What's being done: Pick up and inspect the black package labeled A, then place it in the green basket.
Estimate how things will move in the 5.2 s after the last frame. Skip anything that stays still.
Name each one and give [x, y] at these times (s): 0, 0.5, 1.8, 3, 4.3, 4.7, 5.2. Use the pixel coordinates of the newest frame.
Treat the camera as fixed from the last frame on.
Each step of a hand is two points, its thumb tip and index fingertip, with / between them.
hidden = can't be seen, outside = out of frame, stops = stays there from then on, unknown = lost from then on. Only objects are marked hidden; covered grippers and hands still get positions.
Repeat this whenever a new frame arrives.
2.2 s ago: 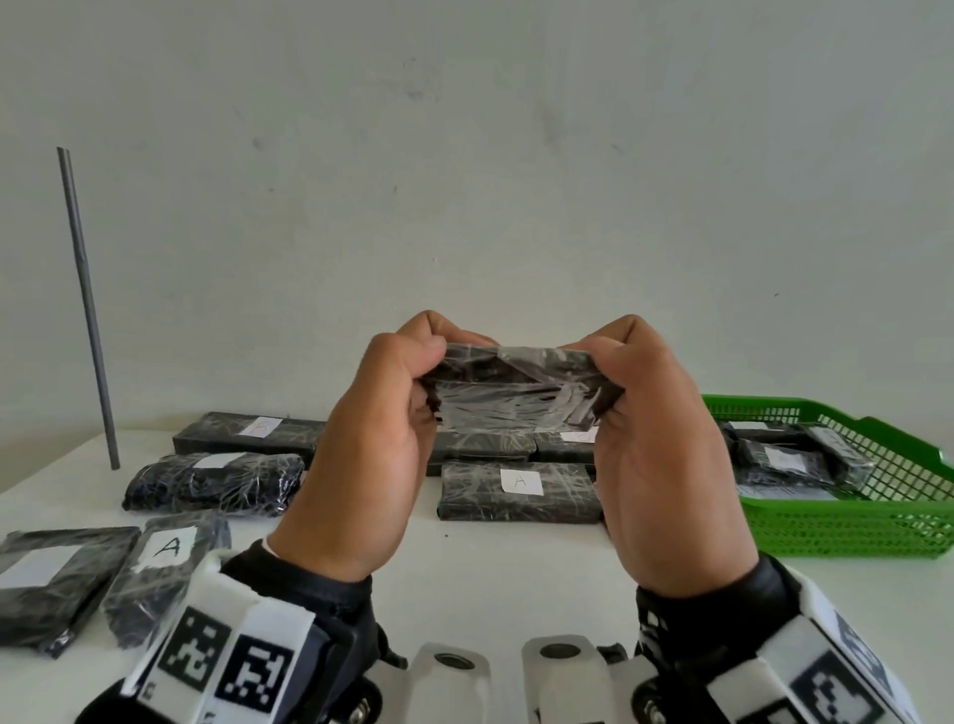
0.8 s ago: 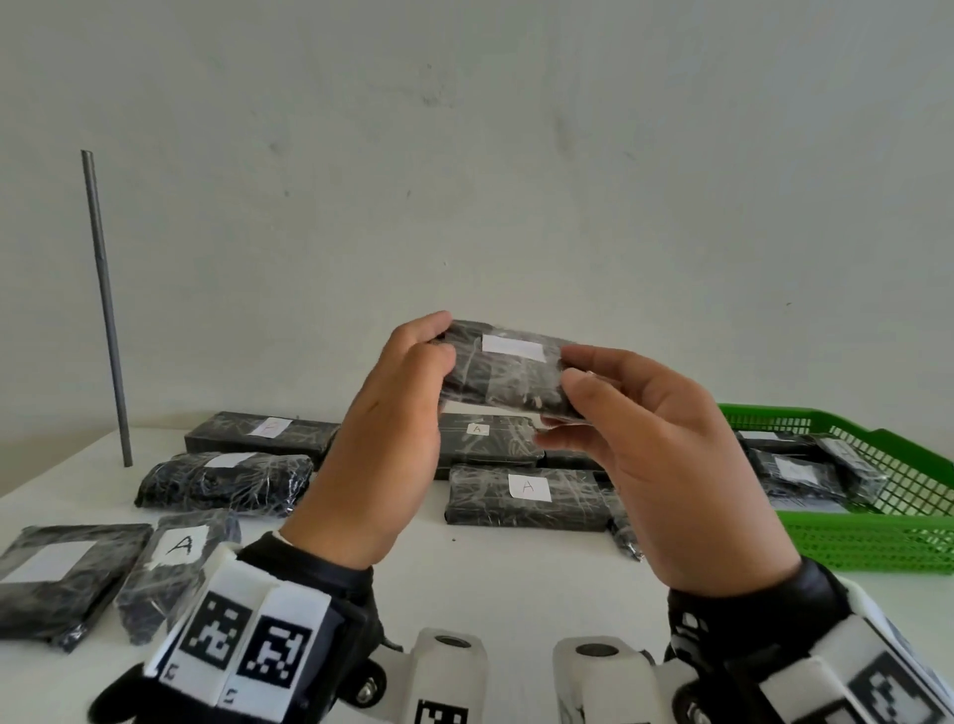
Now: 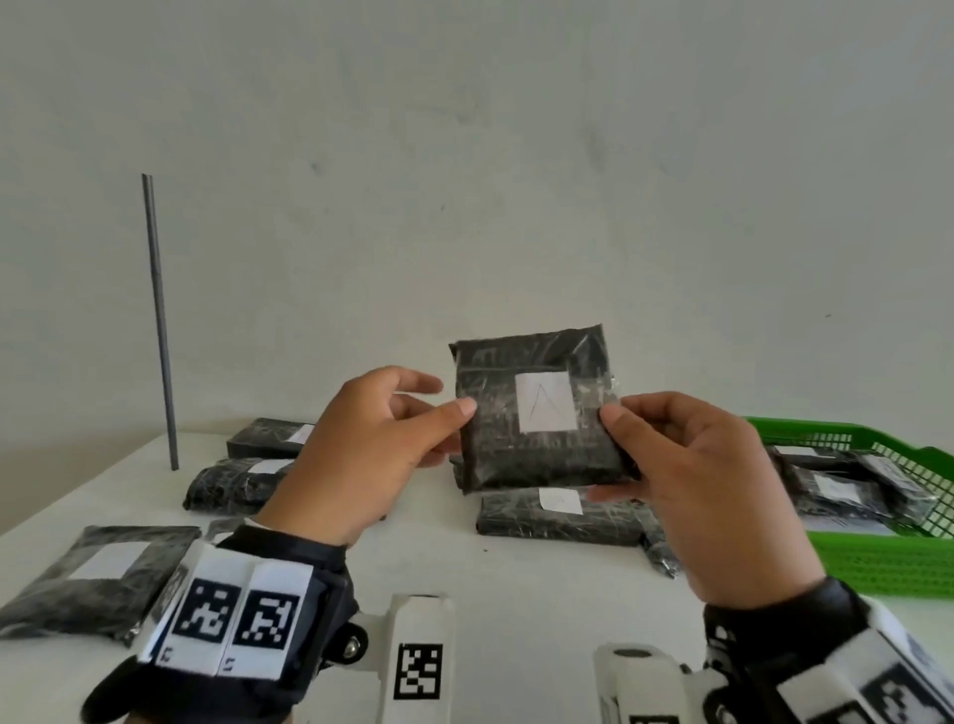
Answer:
flat square black package labeled A: [540, 409] [512, 442] [406, 507] [464, 527] stops
long narrow black package labeled A: hidden [367, 475] [347, 415] [567, 393] [589, 396] [591, 394] [584, 384]
left hand: [468, 398]/[454, 383] [378, 419]/[366, 427] [334, 452]/[304, 435] [525, 371]/[516, 370] [556, 374]/[535, 373] [546, 384]/[539, 377] [517, 352]/[522, 364]
right hand: [609, 412]/[601, 422] [556, 444]/[555, 439] [425, 533]/[436, 509] [631, 373]/[629, 354] [591, 376]/[647, 370] [611, 386]/[652, 370] [658, 371]/[644, 356]

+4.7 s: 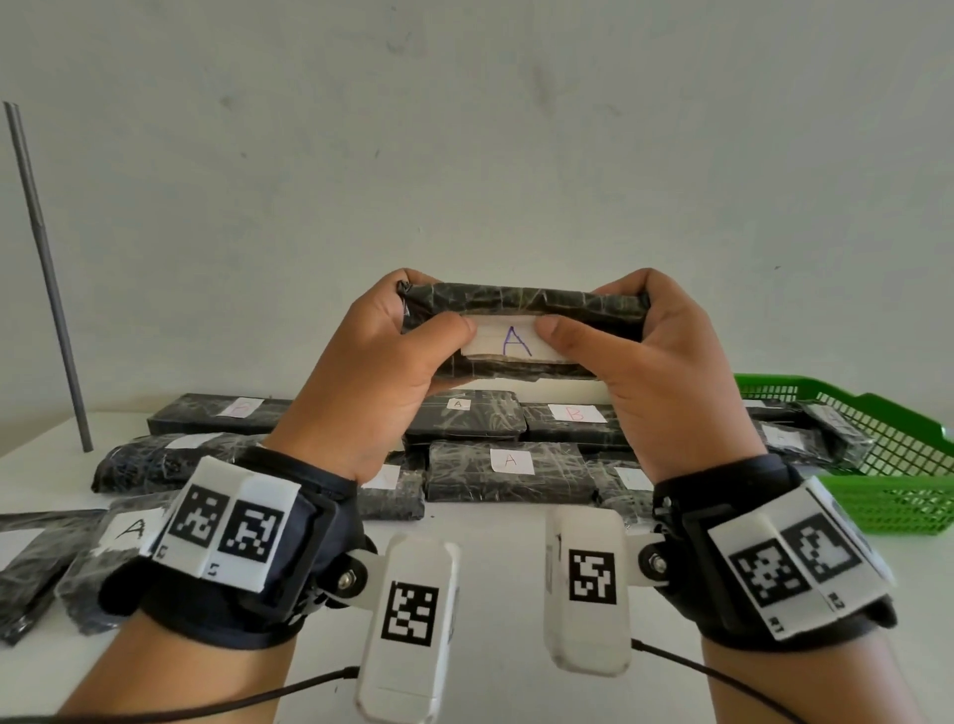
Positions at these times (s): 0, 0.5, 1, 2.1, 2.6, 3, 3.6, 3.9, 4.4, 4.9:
long narrow black package labeled A: [520, 331] [511, 319] [510, 324] [510, 324] [513, 326] [513, 325] [516, 330] [518, 326] [516, 322] [504, 318]
left hand: [471, 323]/[462, 315] [439, 289]/[443, 301] [457, 312]/[437, 306] [481, 334]/[446, 290] [454, 333]/[444, 300] [436, 324]/[439, 300] [450, 322]/[453, 322] [497, 330]/[471, 311] [470, 322]/[460, 316] [464, 307]/[453, 280]
right hand: [544, 324]/[588, 306] [592, 303]/[577, 288] [583, 328]/[580, 293] [512, 328]/[570, 279] [558, 345]/[585, 291] [603, 336]/[598, 281] [576, 322]/[582, 270] [542, 332]/[568, 291] [535, 331]/[566, 291] [525, 336]/[558, 296]

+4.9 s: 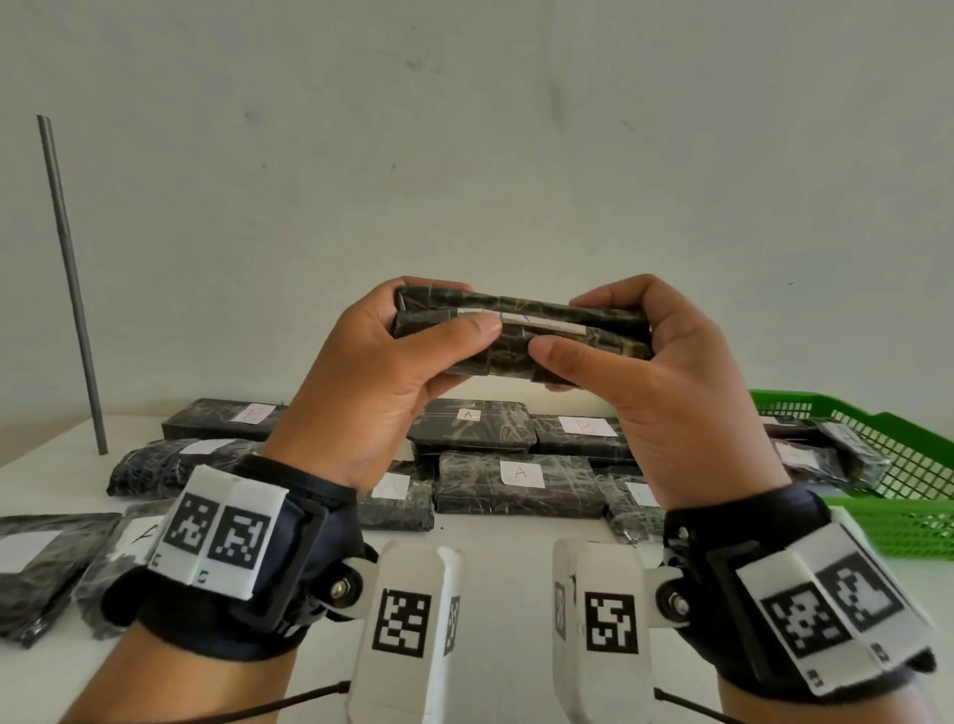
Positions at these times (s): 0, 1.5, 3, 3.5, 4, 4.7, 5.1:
long narrow black package labeled A: [522, 334] [530, 343] [529, 333] [531, 325] [542, 322] [543, 318] [531, 328]
left hand: [483, 323]/[471, 296] [494, 332]/[476, 289] [525, 331]/[478, 323] [451, 302]/[471, 322] [454, 294]/[484, 314] [508, 329]/[484, 279] [482, 288]/[483, 314]
right hand: [542, 352]/[575, 313] [567, 363]/[579, 308] [538, 330]/[588, 321] [621, 307]/[612, 310] [636, 299]/[623, 284] [583, 322]/[620, 267] [580, 316]/[585, 297]

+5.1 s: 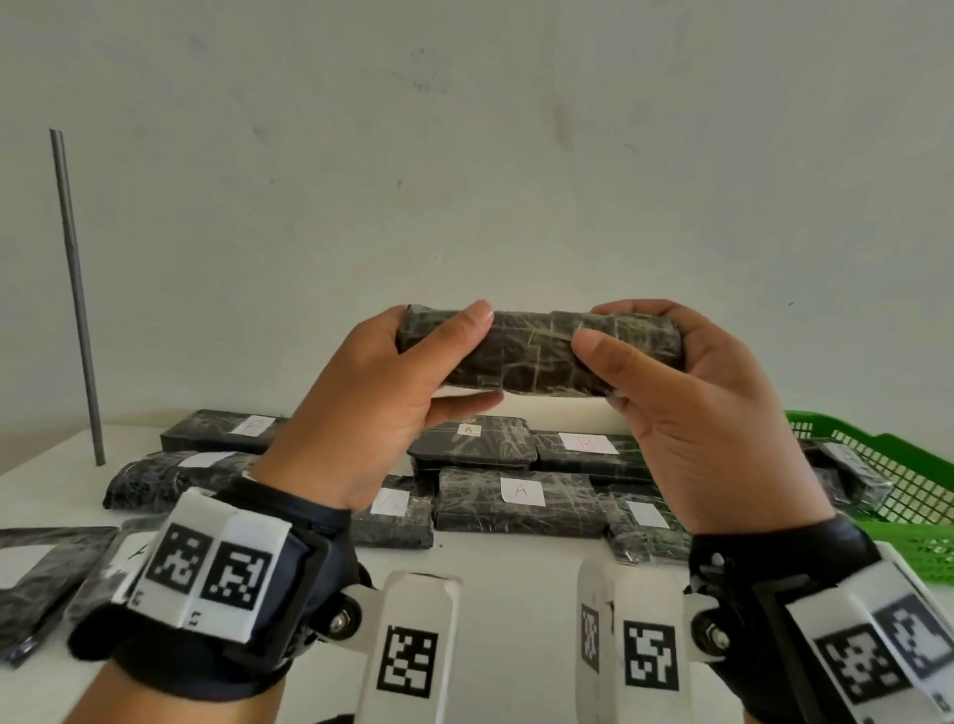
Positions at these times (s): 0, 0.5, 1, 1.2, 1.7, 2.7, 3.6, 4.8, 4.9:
long narrow black package labeled A: [537, 351] [545, 350] [550, 345] [552, 344] [540, 340] [547, 351] [551, 361] [500, 370] [508, 371]
left hand: [488, 311]/[488, 335] [535, 335]/[488, 315] [456, 319]/[485, 316] [458, 316]/[485, 321] [462, 328]/[488, 316] [525, 350]/[506, 332] [459, 336]/[487, 354] [519, 405]/[514, 368] [544, 406]/[530, 388]
right hand: [586, 341]/[590, 321] [579, 353]/[607, 300] [611, 345]/[623, 306] [646, 338]/[628, 306] [637, 337]/[614, 285] [560, 354]/[598, 332] [604, 355]/[602, 332] [539, 360]/[520, 320] [558, 357]/[545, 320]

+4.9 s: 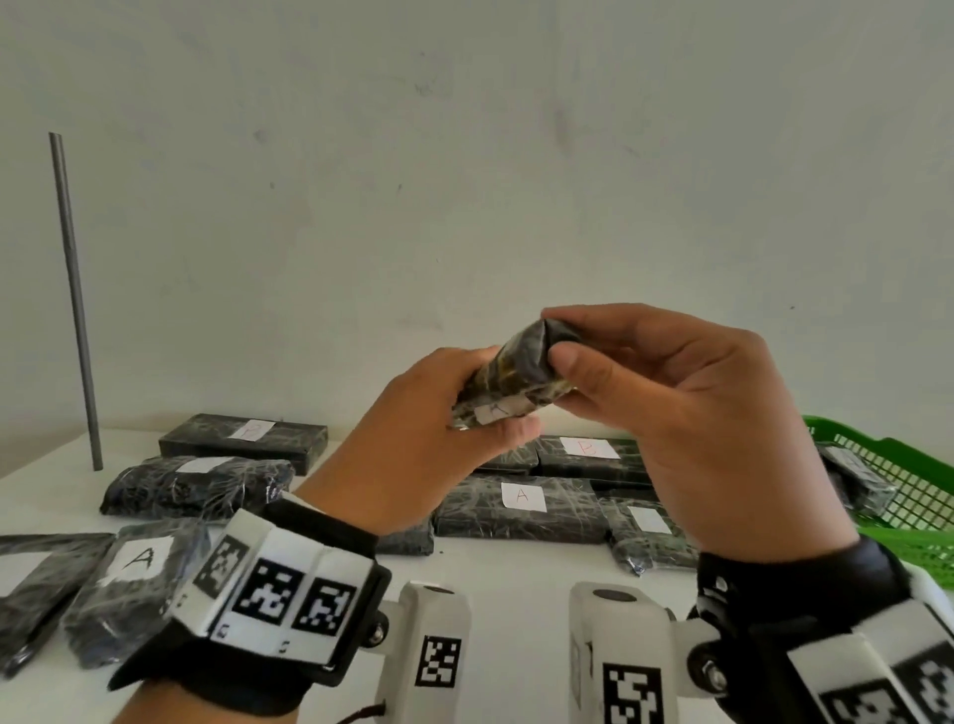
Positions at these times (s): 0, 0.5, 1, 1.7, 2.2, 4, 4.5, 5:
long narrow black package labeled A: [511, 376] [531, 369] [532, 379] [540, 369] [535, 369] [559, 406] [576, 405] [580, 406]
left hand: [547, 412]/[533, 393] [515, 336]/[540, 353] [529, 351]/[534, 339] [526, 360]/[540, 333] [524, 340]/[533, 333] [564, 363]/[566, 377] [581, 351]/[578, 379] [585, 350]/[595, 386]
right hand: [562, 363]/[548, 325] [572, 351]/[556, 327] [550, 365]/[550, 354] [569, 355]/[555, 346] [553, 372]/[552, 347] [583, 381]/[577, 378] [620, 366]/[605, 345] [614, 357]/[598, 341]

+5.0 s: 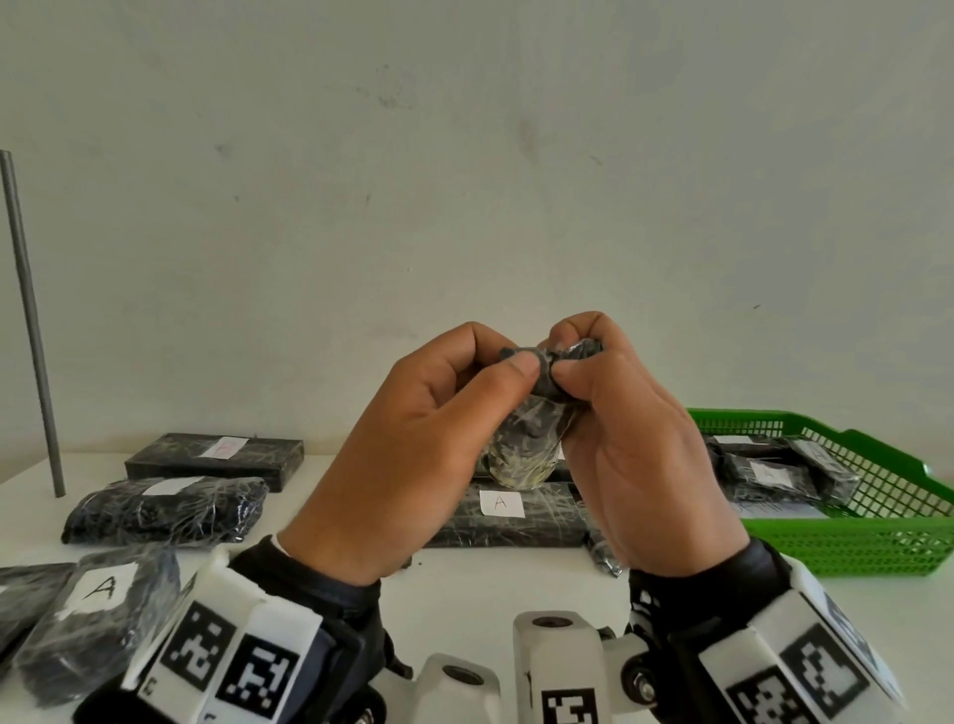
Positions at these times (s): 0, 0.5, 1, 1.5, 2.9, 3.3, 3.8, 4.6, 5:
long narrow black package labeled A: [535, 417] [531, 419] [532, 425] [532, 430] [549, 415] [684, 443] [789, 473] [734, 500] [733, 505]
left hand: [536, 361]/[550, 396] [529, 369]/[541, 397] [543, 376]/[533, 412] [551, 428]/[530, 398] [477, 408]/[504, 393] [624, 437]/[631, 418] [745, 474]/[712, 457] [710, 494]/[675, 440] [714, 495]/[680, 438]
right hand: [567, 366]/[550, 352] [545, 404]/[554, 385] [571, 360]/[556, 381] [593, 323]/[544, 371] [611, 408]/[591, 406] [746, 448]/[755, 429] [859, 464]/[863, 451] [735, 489]/[714, 489] [738, 501]/[728, 506]

